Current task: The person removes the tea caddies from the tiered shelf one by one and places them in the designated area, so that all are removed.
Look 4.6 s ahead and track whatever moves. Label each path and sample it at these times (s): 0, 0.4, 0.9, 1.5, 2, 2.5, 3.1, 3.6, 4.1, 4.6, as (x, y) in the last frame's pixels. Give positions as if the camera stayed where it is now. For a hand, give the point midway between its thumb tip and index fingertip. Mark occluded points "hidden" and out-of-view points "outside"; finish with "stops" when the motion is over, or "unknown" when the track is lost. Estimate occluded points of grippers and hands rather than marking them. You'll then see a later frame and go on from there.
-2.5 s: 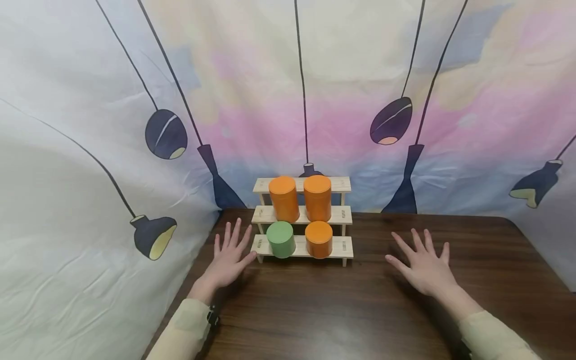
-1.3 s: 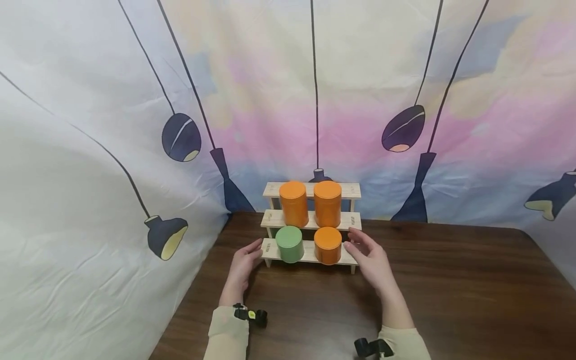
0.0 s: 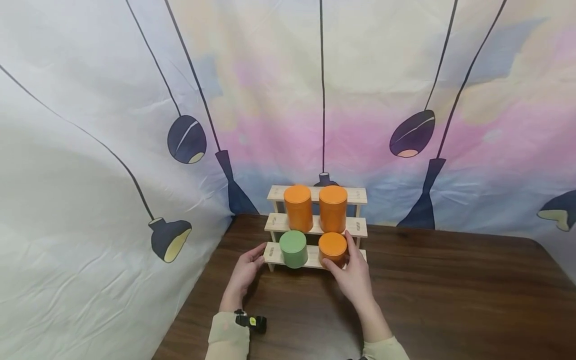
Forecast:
short orange tea caddy: (332, 250) (332, 250) (332, 251) (339, 256) (371, 262) (395, 255) (397, 260) (390, 251) (385, 248) (386, 246)
right hand: (329, 246) (327, 248) (327, 249) (334, 254) (366, 259) (392, 252) (394, 257) (386, 249) (382, 246) (383, 245)

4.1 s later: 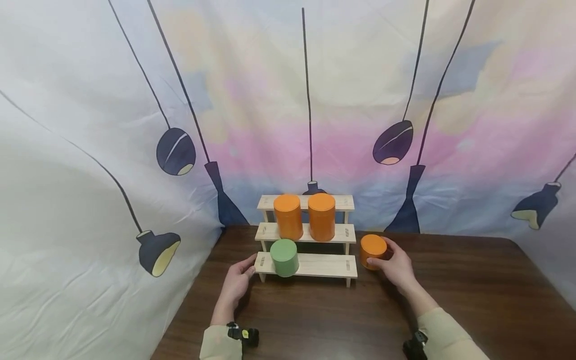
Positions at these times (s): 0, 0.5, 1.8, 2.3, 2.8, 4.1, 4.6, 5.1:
right hand: (370, 250) (371, 249) (378, 247) (348, 246) (303, 258) (278, 254) stops

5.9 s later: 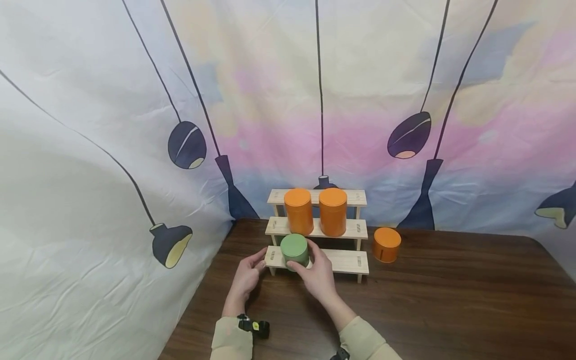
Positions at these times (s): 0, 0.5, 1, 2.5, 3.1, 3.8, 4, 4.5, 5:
short green tea caddy: (295, 252) (295, 252) (301, 254) (348, 268) (383, 255) (430, 239) (430, 241) (421, 248) (418, 251)

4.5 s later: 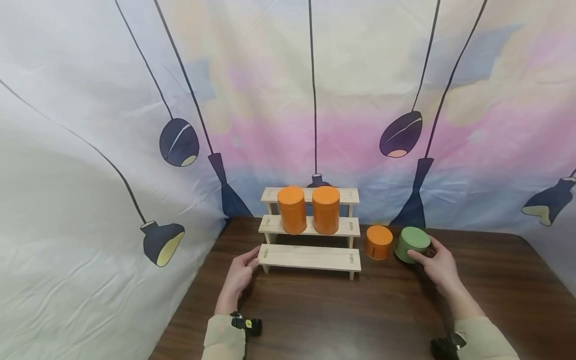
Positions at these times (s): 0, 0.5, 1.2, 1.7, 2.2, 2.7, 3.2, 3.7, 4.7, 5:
left hand: (251, 253) (251, 253) (251, 253) (251, 253) (251, 253) (248, 241) (250, 230) (253, 224) stops
right hand: (411, 244) (410, 247) (410, 247) (411, 250) (412, 250) (417, 241) (405, 238) (381, 233) (335, 217) (324, 210)

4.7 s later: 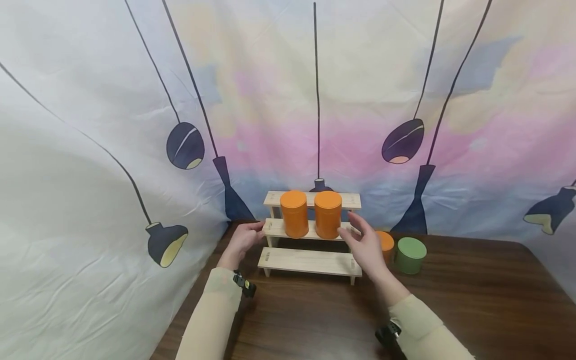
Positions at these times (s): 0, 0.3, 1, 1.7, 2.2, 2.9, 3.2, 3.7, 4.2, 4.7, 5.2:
tall orange tea caddy: (328, 215) (327, 215) (328, 216) (331, 219) (333, 220) (342, 224) (355, 228) (387, 238) (418, 239) (437, 245) (460, 245)
right hand: (336, 221) (326, 214) (324, 215) (328, 218) (329, 219) (337, 223) (351, 228) (382, 238) (413, 241) (433, 249) (455, 248)

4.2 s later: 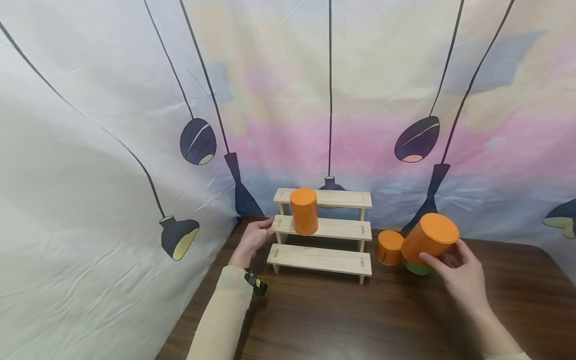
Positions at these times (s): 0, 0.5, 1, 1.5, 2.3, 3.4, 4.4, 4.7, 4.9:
tall orange tea caddy: (430, 240) (450, 247) (473, 247) (473, 252) (462, 258) stops
right hand: (426, 242) (446, 250) (469, 250) (470, 253) (463, 257) (459, 257) (474, 257) (495, 253) (492, 248)

